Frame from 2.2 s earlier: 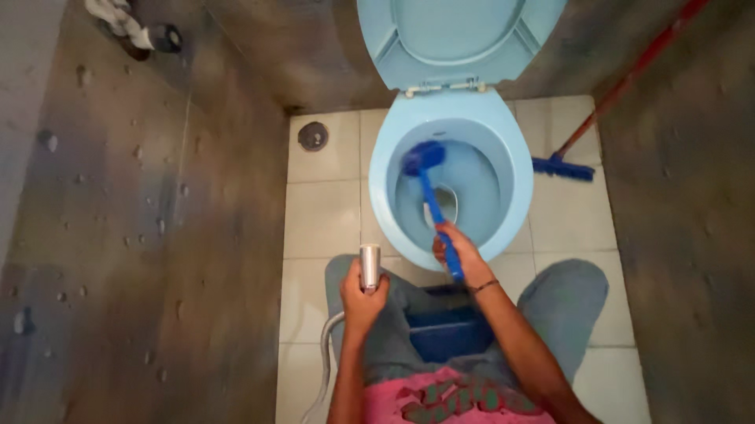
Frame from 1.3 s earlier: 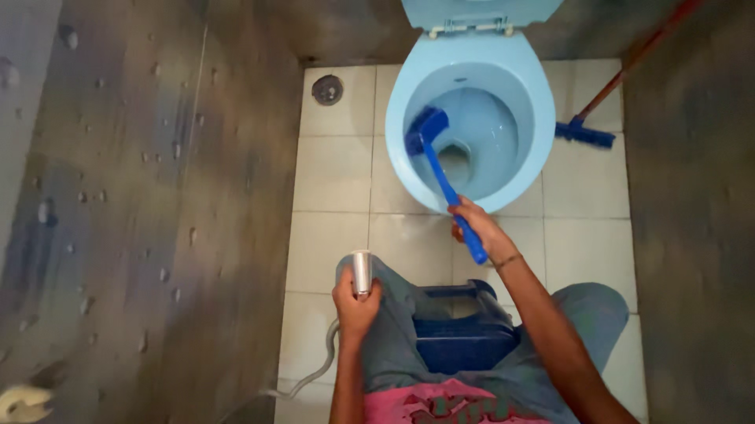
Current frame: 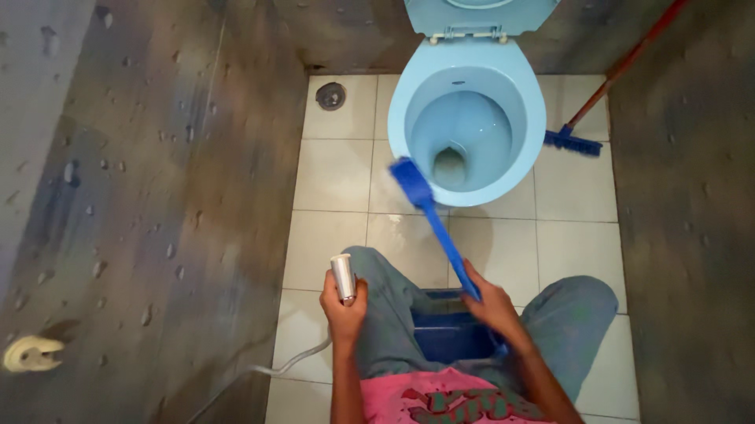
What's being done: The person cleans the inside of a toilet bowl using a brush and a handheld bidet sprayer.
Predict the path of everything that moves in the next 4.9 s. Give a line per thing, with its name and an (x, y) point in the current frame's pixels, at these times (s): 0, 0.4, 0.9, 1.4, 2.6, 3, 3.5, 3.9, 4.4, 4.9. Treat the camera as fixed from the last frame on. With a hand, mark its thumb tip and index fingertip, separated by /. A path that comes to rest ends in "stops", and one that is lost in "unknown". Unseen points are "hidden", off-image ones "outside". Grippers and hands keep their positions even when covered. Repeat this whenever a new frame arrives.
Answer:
blue toilet brush: (446, 241) (529, 211) (554, 174) (455, 234) (528, 232) (417, 189) (502, 172) (414, 231) (462, 125) (493, 210)
chrome bidet sprayer with hose: (343, 278) (335, 280) (331, 277) (344, 278) (332, 285) (345, 235) (355, 249) (361, 262) (339, 274) (361, 268)
left hand: (362, 279)/(351, 282) (354, 281)/(344, 280) (351, 278)/(341, 276) (362, 280)/(351, 278) (350, 285)/(341, 285) (365, 240)/(353, 232) (382, 249)/(370, 240) (384, 265)/(371, 245) (365, 276)/(355, 266) (386, 270)/(375, 259)
right hand: (467, 297)/(470, 258) (527, 255)/(542, 227) (546, 212)/(556, 188) (468, 275)/(469, 241) (520, 261)/(524, 256) (423, 232)/(434, 206) (498, 205)/(513, 186) (432, 283)/(441, 253) (461, 172)/(473, 145) (492, 263)/(506, 233)

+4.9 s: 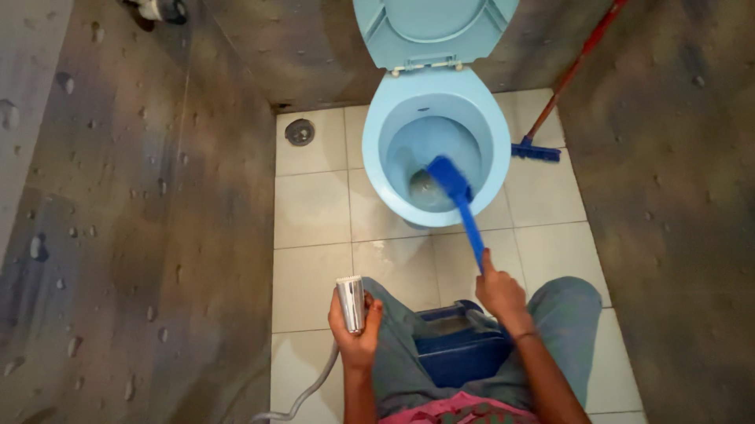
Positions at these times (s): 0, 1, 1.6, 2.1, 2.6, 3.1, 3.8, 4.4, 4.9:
blue toilet brush: (471, 225) (473, 189) (433, 198) (467, 215) (416, 192) (467, 184) (458, 226) (485, 247) (517, 162)
chrome bidet sprayer with hose: (352, 304) (384, 175) (412, 181) (391, 182) (382, 203) (362, 226) (376, 204) (387, 198) (382, 206)
left hand: (377, 302)/(365, 293) (393, 185)/(384, 183) (427, 186)/(412, 189) (405, 195)/(398, 195) (402, 208)/(397, 208) (380, 230)/(376, 230) (392, 209)/(386, 209) (402, 206)/(398, 207) (398, 210)/(394, 210)
right hand: (478, 276)/(486, 246) (471, 205)/(472, 206) (433, 215)/(436, 213) (465, 242)/(466, 229) (421, 216)/(420, 210) (468, 201)/(466, 207) (469, 282)/(479, 269) (508, 316)/(513, 285) (530, 216)/(535, 189)

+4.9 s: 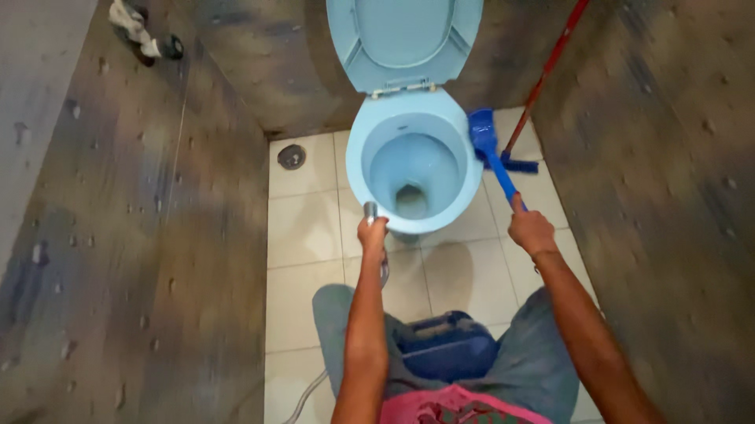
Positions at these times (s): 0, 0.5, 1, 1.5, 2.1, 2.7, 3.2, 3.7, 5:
blue toilet brush: (498, 168) (491, 182) (441, 259) (390, 197) (455, 203) (450, 249) (500, 193) (466, 207) (480, 161)
chrome bidet sprayer with hose: (370, 214) (366, 207) (367, 208) (345, 226) (359, 230) (365, 233) (368, 231) (355, 238) (332, 252)
left hand: (386, 218)/(382, 218) (384, 207)/(379, 211) (384, 211)/(379, 214) (360, 222)/(357, 225) (374, 231)/(369, 235) (379, 235)/(376, 236) (381, 237)/(379, 239) (370, 238)/(367, 241) (348, 251)/(345, 253)
right hand: (514, 220)/(517, 194) (505, 237)/(510, 212) (475, 317)/(471, 287) (431, 240)/(414, 215) (480, 243)/(472, 221) (468, 316)/(476, 287) (501, 252)/(513, 225) (497, 228)/(479, 209) (507, 188)/(489, 167)

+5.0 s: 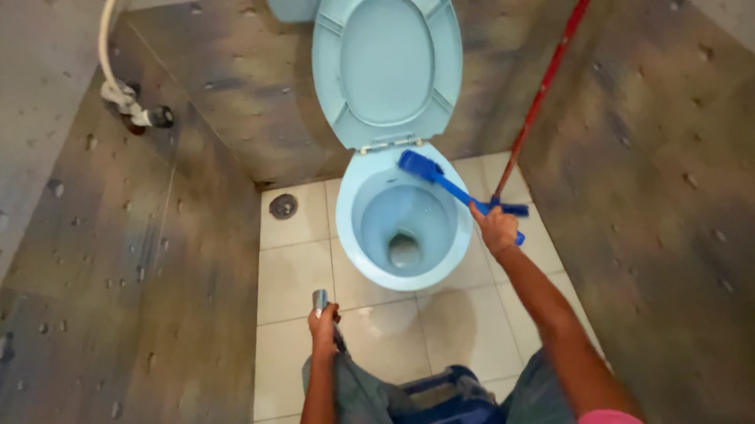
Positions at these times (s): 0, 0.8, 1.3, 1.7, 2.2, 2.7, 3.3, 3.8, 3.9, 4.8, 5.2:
blue toilet brush: (460, 194) (439, 273) (406, 251) (397, 193) (416, 260) (484, 184) (436, 257) (439, 195) (415, 205) (417, 215) (435, 263)
chrome bidet sprayer with hose: (320, 303) (349, 268) (335, 291) (340, 291) (342, 293) (326, 312) (332, 301) (333, 307) (335, 306) (381, 257) (382, 254)
left hand: (335, 299)/(333, 302) (363, 268)/(361, 269) (348, 283)/(347, 285) (351, 288)/(347, 288) (357, 288)/(354, 289) (343, 306)/(340, 306) (348, 297)/(344, 296) (352, 303)/(346, 302) (354, 303)/(348, 301) (393, 262)/(388, 261) (395, 258)/(390, 257)
right hand: (490, 219)/(469, 200) (474, 327)/(466, 294) (416, 281)/(417, 264) (391, 198)/(392, 207) (434, 285)/(430, 270) (510, 197)/(501, 186) (461, 274)/(454, 254) (463, 222)/(460, 208) (436, 230)/(433, 220) (431, 244)/(435, 228) (462, 311)/(466, 291)

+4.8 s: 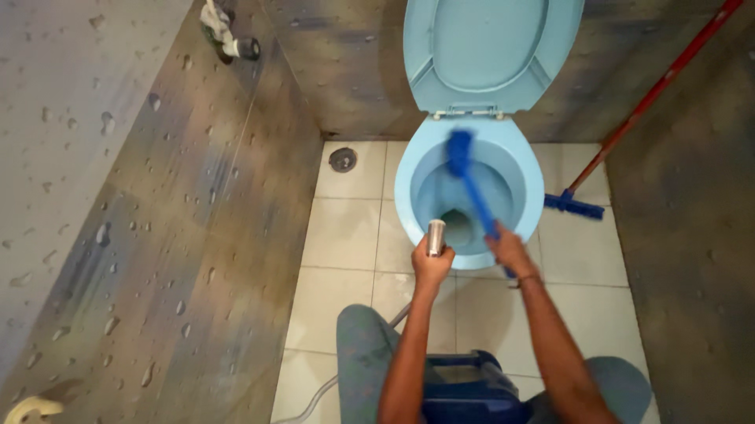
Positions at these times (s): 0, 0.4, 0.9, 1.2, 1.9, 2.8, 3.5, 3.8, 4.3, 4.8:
blue toilet brush: (479, 204) (487, 258) (474, 272) (517, 279) (455, 298) (457, 278) (502, 278) (502, 281) (539, 261) (637, 194)
chrome bidet sprayer with hose: (435, 238) (436, 235) (431, 241) (423, 249) (439, 255) (422, 262) (413, 260) (413, 260) (423, 261) (413, 261)
left hand: (447, 247)/(442, 244) (449, 243)/(443, 240) (446, 248)/(439, 246) (441, 252)/(434, 250) (455, 261)/(449, 259) (438, 266)/(431, 265) (430, 263)/(423, 261) (431, 262)/(424, 261) (437, 263)/(431, 261) (431, 264)/(425, 264)
right hand: (487, 238)/(495, 222) (505, 314)/(513, 294) (500, 338)/(511, 322) (526, 357)/(544, 334) (486, 358)/(492, 322) (494, 360)/(500, 326) (507, 353)/(526, 325) (516, 356)/(536, 324) (541, 354)/(560, 314) (576, 278)/(617, 253)

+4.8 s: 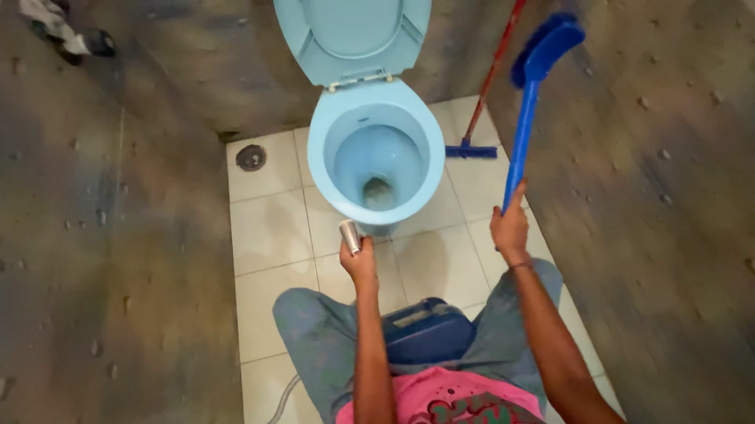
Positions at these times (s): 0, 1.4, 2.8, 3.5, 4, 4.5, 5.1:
blue toilet brush: (524, 127) (402, 264) (471, 236) (395, 163) (467, 187) (489, 129) (412, 238)
chrome bidet sprayer with hose: (350, 238) (334, 247) (317, 264) (320, 272) (321, 269) (312, 279) (334, 249)
left hand: (368, 236)/(363, 238) (355, 242)/(348, 244) (334, 260)/(329, 260) (336, 268)/(331, 267) (335, 266)/(332, 266) (329, 272)/(324, 273) (349, 244)/(344, 246)
right hand: (496, 214)/(521, 183) (452, 324)/(444, 285) (528, 287)/(513, 254) (425, 200)/(418, 179) (497, 245)/(499, 216) (492, 210)/(509, 188) (448, 310)/(451, 278)

